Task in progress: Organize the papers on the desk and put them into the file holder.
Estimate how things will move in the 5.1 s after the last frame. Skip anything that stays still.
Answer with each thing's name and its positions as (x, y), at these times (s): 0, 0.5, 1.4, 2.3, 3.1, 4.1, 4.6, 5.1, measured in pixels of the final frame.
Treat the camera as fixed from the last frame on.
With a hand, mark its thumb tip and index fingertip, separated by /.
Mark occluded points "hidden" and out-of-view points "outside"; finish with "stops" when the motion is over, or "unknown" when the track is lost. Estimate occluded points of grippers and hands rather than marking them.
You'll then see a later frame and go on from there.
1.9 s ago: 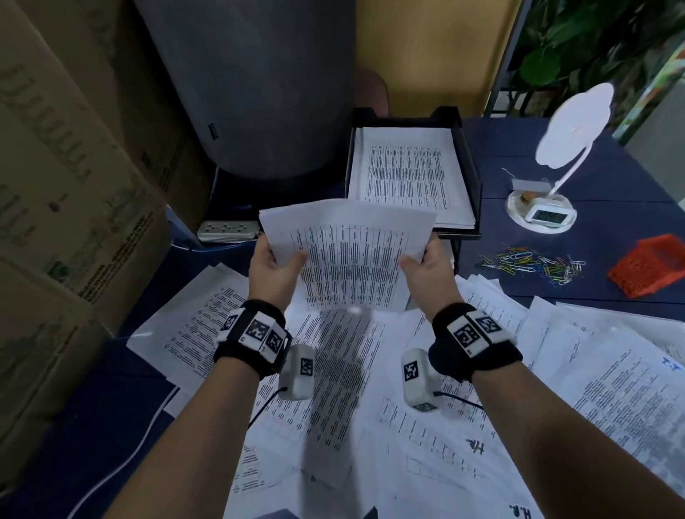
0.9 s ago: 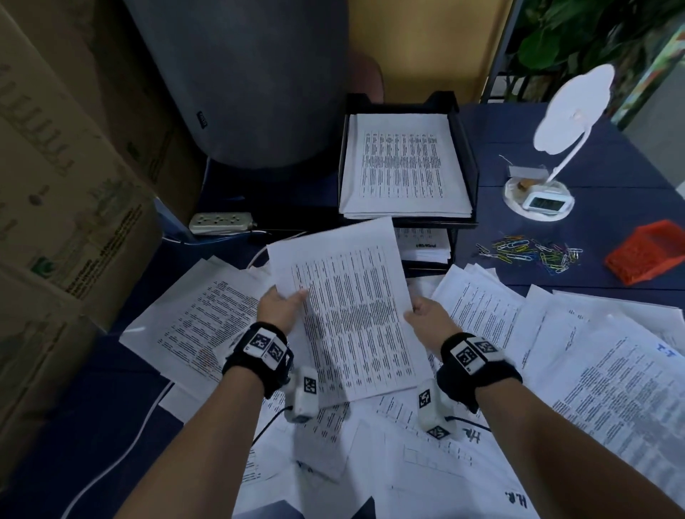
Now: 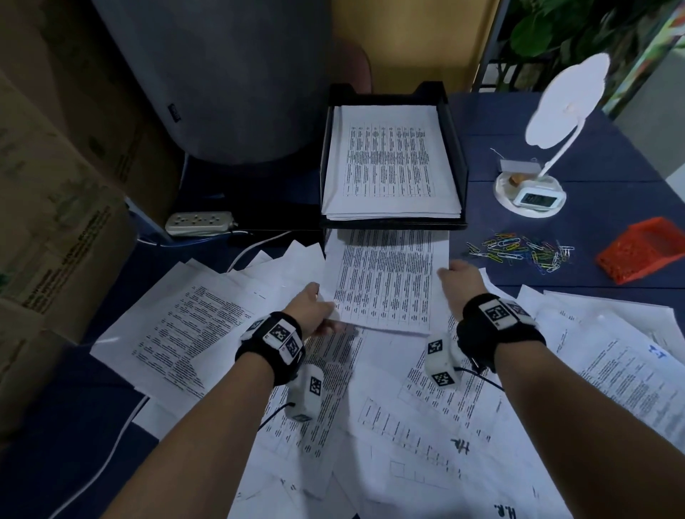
stack of printed sheets: (385, 276) (385, 246) (384, 241) (384, 241) hidden hidden hidden hidden
paper stack with scribbled HR mark: (455, 391) (455, 391) (455, 391) (449, 345) (404, 294) (416, 266) (415, 253) (405, 251)
left hand: (330, 306)/(321, 290) (331, 256)/(335, 245) (304, 287)/(303, 288) (414, 357)/(402, 341) (346, 337)/(351, 325) (389, 233)/(375, 234) (393, 200)/(388, 200) (376, 230)/(360, 219)
right hand: (443, 272)/(432, 272) (434, 255)/(435, 249) (417, 286)/(418, 284) (503, 375)/(528, 355) (474, 319)/(470, 304) (500, 232)/(520, 182) (505, 205)/(500, 202) (476, 234)/(485, 215)

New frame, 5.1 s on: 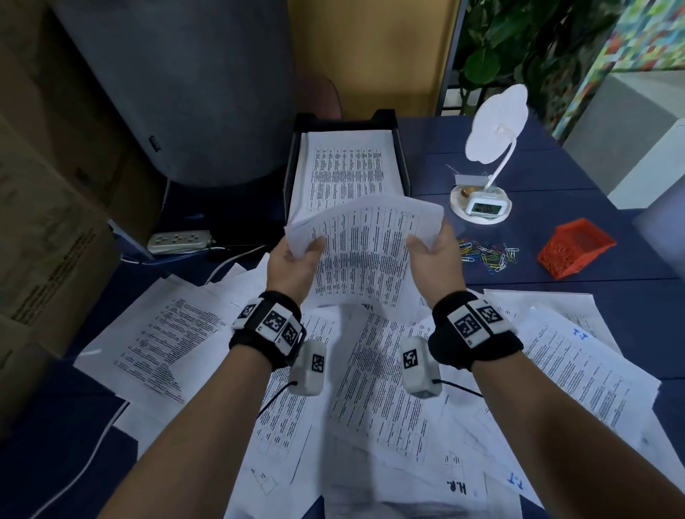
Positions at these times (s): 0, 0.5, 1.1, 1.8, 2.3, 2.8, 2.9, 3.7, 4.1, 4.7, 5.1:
paper stack with scribbled HR mark: (362, 257) (344, 228) (359, 223) (353, 270) (349, 270) (346, 248) (340, 240) (357, 254) (355, 320) (357, 292) (351, 270)
left hand: (325, 236)/(314, 228) (297, 218)/(290, 213) (283, 243)/(271, 234) (288, 239)/(295, 223) (283, 244)/(293, 241) (283, 229)/(239, 218) (294, 233)/(277, 227) (319, 248)/(314, 241) (325, 302)/(303, 311) (328, 309)/(319, 308) (309, 296)/(304, 285)
right hand: (411, 237)/(418, 221) (414, 253)/(421, 260) (429, 232)/(430, 222) (425, 241)/(415, 226) (414, 239)/(404, 228) (414, 231)/(406, 228) (413, 240)/(405, 236) (406, 280)/(403, 267) (418, 336)/(402, 330) (418, 308)/(406, 305) (399, 269)/(390, 270)

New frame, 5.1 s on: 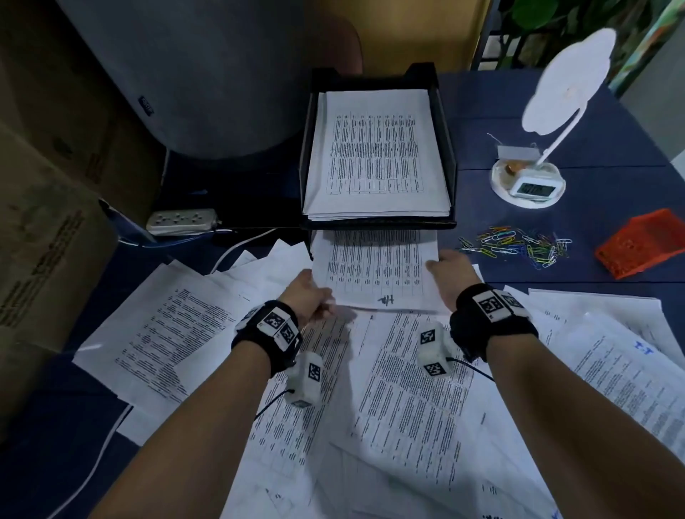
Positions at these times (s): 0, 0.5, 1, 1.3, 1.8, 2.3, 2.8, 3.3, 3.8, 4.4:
paper stack with scribbled HR mark: (377, 265) (369, 245) (373, 244) stops
paper stack marked I.T. and ADMIN: (621, 380) (621, 380) (621, 380) (621, 380) (621, 380) (621, 380) (593, 419) (590, 414) (565, 386) (510, 372)
left hand: (328, 294)/(322, 280) (320, 254)/(319, 245) (317, 248)/(315, 246) (324, 274)/(327, 268) (422, 328)/(424, 326) (490, 354)/(466, 330) (519, 352)/(487, 306) (523, 364)/(494, 340) (489, 344)/(480, 322) (464, 331)/(447, 301)
right hand: (433, 265)/(422, 266) (420, 250)/(418, 245) (424, 253)/(421, 249) (451, 279)/(443, 271) (547, 349)/(540, 337) (618, 412)/(672, 407) (596, 410)/(652, 396) (578, 405)/(625, 378) (633, 374)/(678, 389) (577, 347)/(592, 338)

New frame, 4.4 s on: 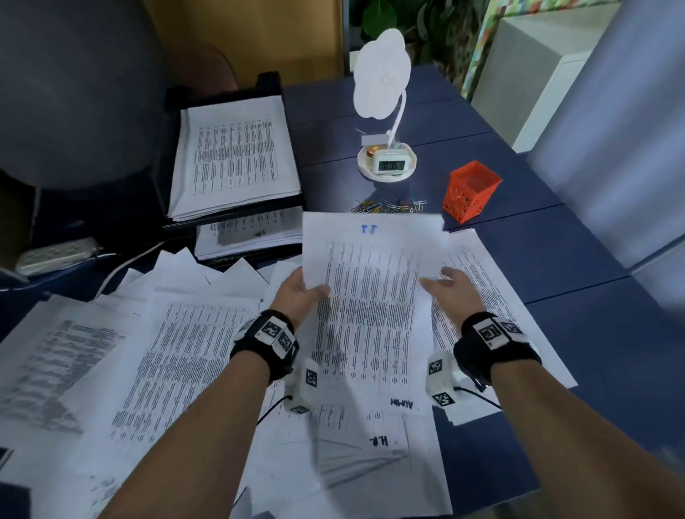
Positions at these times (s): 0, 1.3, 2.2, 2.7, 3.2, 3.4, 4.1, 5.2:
paper stack marked I.T. and ADMIN: (369, 310) (314, 245) (289, 209) (290, 263) (279, 263) (273, 259) (274, 242) (271, 309)
left hand: (329, 287)/(316, 268) (277, 223)/(257, 209) (207, 248)/(193, 246) (232, 239)/(214, 227) (211, 234)/(221, 219) (218, 220)/(197, 187) (238, 248)/(230, 236) (237, 305)/(226, 311)
right hand: (420, 278)/(437, 271) (366, 225)/(371, 195) (374, 214)/(369, 198) (359, 219)/(361, 209) (346, 212)/(335, 198) (330, 211)/(321, 218) (326, 244)/(325, 221) (336, 312)/(340, 305)

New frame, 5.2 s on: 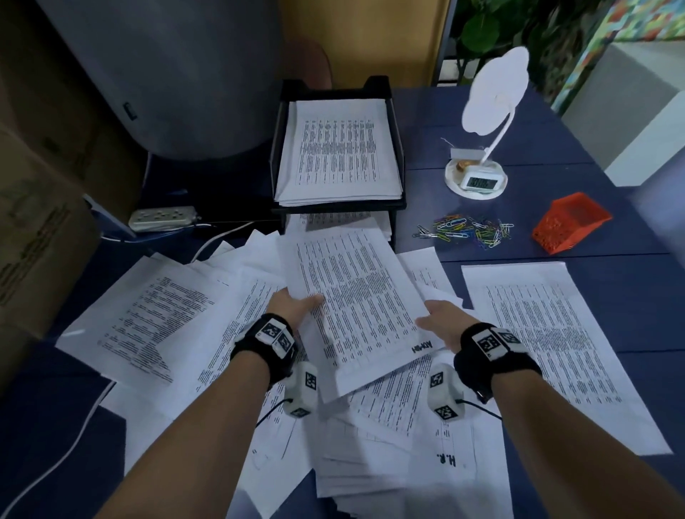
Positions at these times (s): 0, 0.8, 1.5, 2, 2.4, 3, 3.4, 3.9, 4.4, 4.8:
paper stack marked I.T. and ADMIN: (356, 305) (337, 235) (337, 223) (345, 221) (349, 222) (351, 220) (354, 224) (352, 221) (342, 225) (342, 225)
left hand: (325, 294)/(311, 298) (302, 267)/(291, 260) (299, 232)/(288, 234) (309, 246)/(309, 242) (310, 238)/(317, 228) (332, 240)/(328, 226) (335, 242)/(319, 225) (323, 228)/(326, 221) (323, 250)/(328, 239) (350, 299)/(345, 278)
right hand: (416, 320)/(416, 314) (381, 241)/(380, 233) (378, 229)/(381, 232) (387, 252)/(389, 254) (385, 238)/(389, 241) (378, 241)/(385, 251) (384, 241)/(382, 241) (386, 233)/(382, 237) (401, 241)/(391, 241) (442, 284)/(432, 282)

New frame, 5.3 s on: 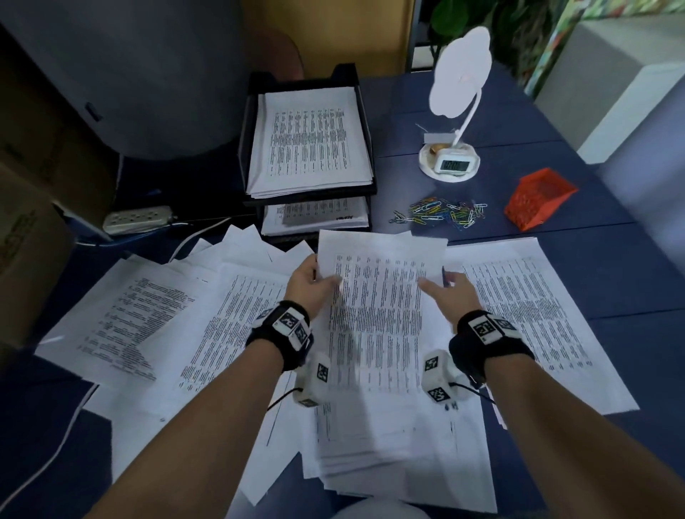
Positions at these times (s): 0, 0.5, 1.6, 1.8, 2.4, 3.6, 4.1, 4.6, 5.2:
paper stack marked H.R.: (377, 321) (353, 331) (353, 333) (353, 334) (353, 334) (357, 301) (344, 208) (354, 230) (370, 284)
single printed sheet: (230, 330) (230, 330) (240, 344) (239, 345) (235, 259) (356, 297) (344, 207) (353, 229) (370, 284)
left hand: (338, 278)/(334, 266) (242, 303)/(220, 298) (237, 306)/(183, 286) (237, 305)/(193, 286) (222, 227)/(217, 205) (306, 280)/(284, 277) (289, 214)/(277, 199) (303, 226)/(290, 211) (312, 343)/(297, 345)
right hand: (418, 280)/(435, 280) (409, 302)/(410, 299) (406, 302)/(410, 301) (406, 301)/(411, 301) (404, 303)/(408, 301) (401, 281)/(399, 271) (395, 206)/(403, 180) (395, 225)/(397, 208) (413, 248)/(406, 239)

